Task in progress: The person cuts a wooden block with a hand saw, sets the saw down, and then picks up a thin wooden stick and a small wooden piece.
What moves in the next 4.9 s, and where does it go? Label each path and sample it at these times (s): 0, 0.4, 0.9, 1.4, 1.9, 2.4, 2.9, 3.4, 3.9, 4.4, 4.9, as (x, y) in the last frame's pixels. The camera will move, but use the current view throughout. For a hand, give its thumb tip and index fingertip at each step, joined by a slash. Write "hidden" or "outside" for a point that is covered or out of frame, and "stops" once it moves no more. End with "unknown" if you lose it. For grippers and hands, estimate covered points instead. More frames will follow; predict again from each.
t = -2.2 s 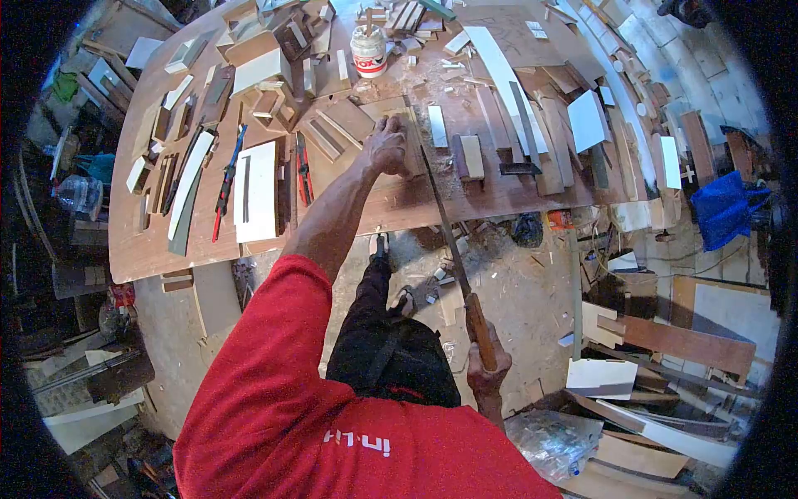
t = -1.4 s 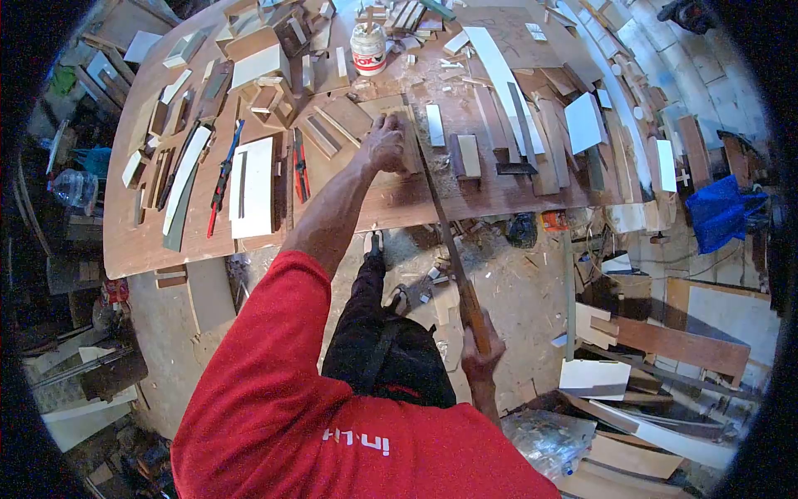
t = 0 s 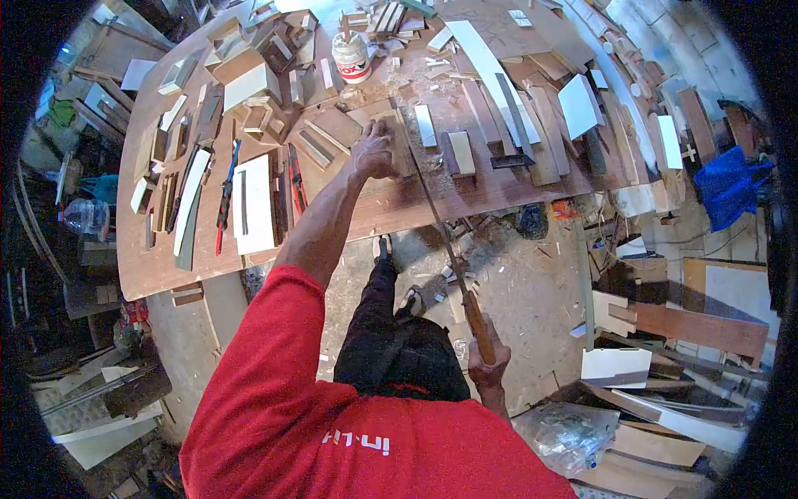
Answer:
hand saw with wooden handle: (449, 249) (446, 255) (450, 257) (444, 244) (446, 247) (466, 241) (472, 230) (472, 228) (475, 227) (474, 226) (462, 225)
flat brown wooden block: (394, 146) (395, 147) (396, 143) (398, 144) (395, 144) (394, 145) (400, 147) (404, 149) (398, 131) (399, 156) (400, 159)
left hand: (396, 179)/(388, 145) (396, 180)/(391, 138) (402, 170)/(390, 132) (408, 167)/(395, 138) (409, 166)/(390, 134) (396, 176)/(389, 128) (392, 174)/(390, 108) (404, 116)/(396, 115) (402, 104)/(398, 96) (388, 125)/(381, 118) (392, 192)/(398, 142)
right hand: (478, 337)/(484, 314) (474, 343)/(481, 314) (475, 347)/(485, 321) (469, 328)/(472, 300) (470, 328)/(478, 307) (481, 320)/(491, 298) (483, 310)/(495, 290) (481, 310)/(493, 290) (482, 310)/(494, 289) (481, 312)/(494, 291) (474, 307)/(487, 285)

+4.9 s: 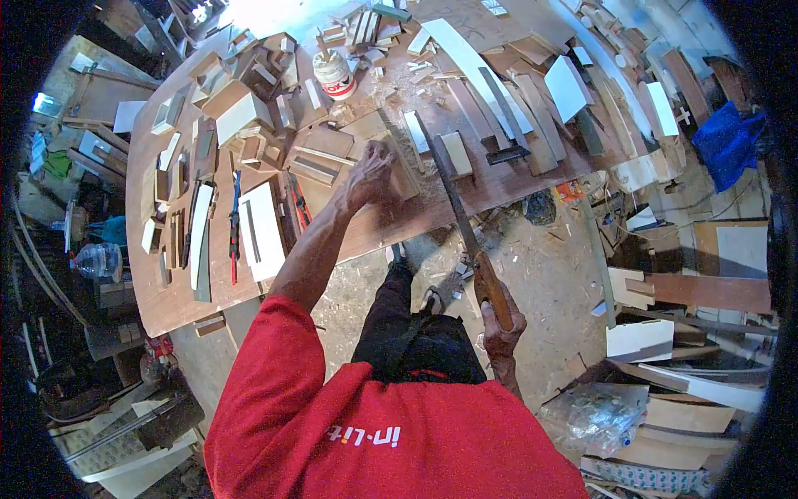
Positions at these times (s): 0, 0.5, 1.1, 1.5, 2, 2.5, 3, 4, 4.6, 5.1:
hand saw with wooden handle: (465, 227) (461, 225) (442, 214) (440, 215) (439, 224) (439, 215) (442, 211) (435, 207) (441, 207) (444, 205)
left hand: (394, 202)/(392, 153) (385, 195)/(394, 149) (400, 180)/(384, 141) (394, 173)/(391, 139) (397, 179)/(395, 136) (401, 184)/(388, 133) stops
right hand: (487, 305)/(497, 282) (483, 305)/(493, 281) (472, 296)/(482, 272) (470, 296)/(479, 271) (467, 299)/(475, 270) (468, 291)/(474, 264) (476, 284)/(479, 255) (462, 271)/(467, 248) (474, 277)/(476, 249) (475, 277)/(481, 250)

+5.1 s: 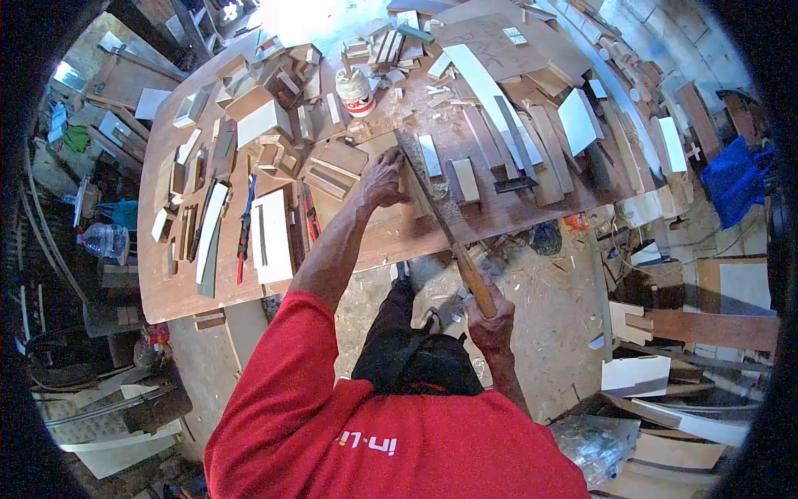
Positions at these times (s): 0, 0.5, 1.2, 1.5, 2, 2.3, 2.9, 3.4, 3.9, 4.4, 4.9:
right hand: (472, 301)/(479, 275) (471, 304)/(481, 282) (465, 306)/(476, 284) (460, 315)/(472, 289) (463, 308)/(470, 281) (463, 300)/(471, 276) (462, 298)/(468, 276) (460, 293)/(465, 270) (466, 303)/(472, 276) (464, 291)/(469, 267) (466, 293)/(472, 272)

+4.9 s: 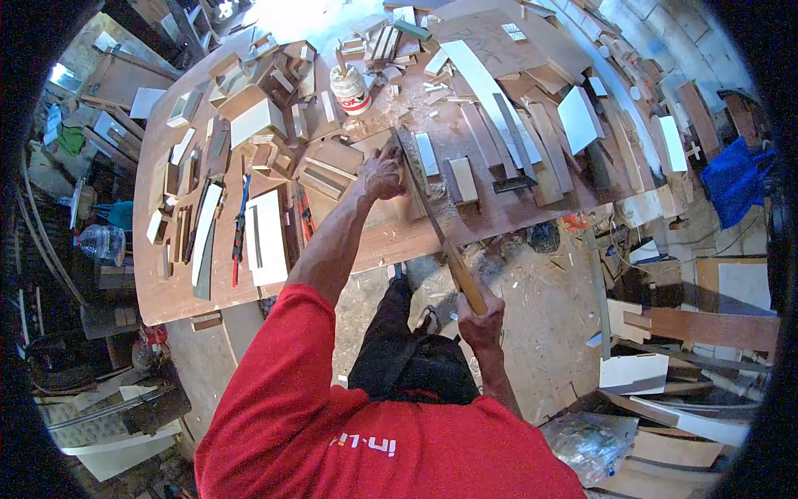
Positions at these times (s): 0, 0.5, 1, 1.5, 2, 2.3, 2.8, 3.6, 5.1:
left hand: (405, 195)/(400, 157) (403, 194)/(399, 152) (402, 194)/(402, 153) (404, 196)/(400, 154) (403, 196)/(398, 154) (403, 190)/(394, 151) (402, 211)/(395, 167) stops

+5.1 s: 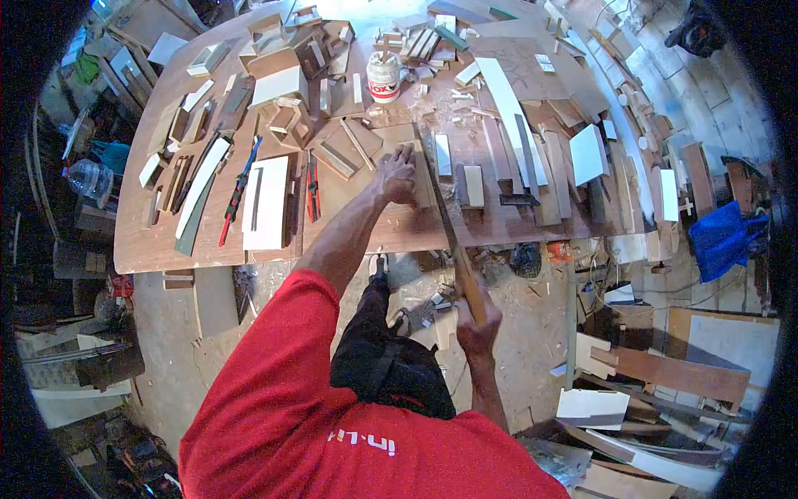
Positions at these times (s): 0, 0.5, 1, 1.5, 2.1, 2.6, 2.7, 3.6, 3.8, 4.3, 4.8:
right hand: (466, 302)/(473, 280) (469, 308)/(474, 290) (456, 291)/(465, 272) (460, 289)/(464, 270) (469, 312)/(476, 289) (463, 295)/(468, 277) (468, 311)/(476, 291) (467, 303)/(472, 283) (473, 318)/(480, 298) (467, 299)/(472, 279) (476, 305)/(482, 286)

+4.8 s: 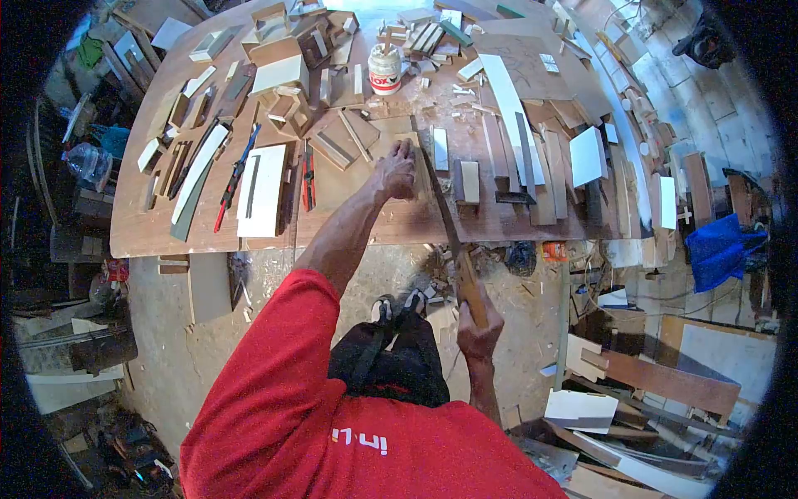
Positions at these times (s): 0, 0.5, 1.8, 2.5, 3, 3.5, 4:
hand saw with wooden handle: (450, 228) (443, 218) (442, 224) (443, 226) (449, 236) (442, 230) (450, 248)
right hand: (465, 302)/(473, 282) (456, 290)/(464, 271) (461, 303)/(466, 284) (460, 304)/(470, 281) (466, 311)/(475, 290) (458, 310)/(466, 288) (463, 323)/(469, 307)

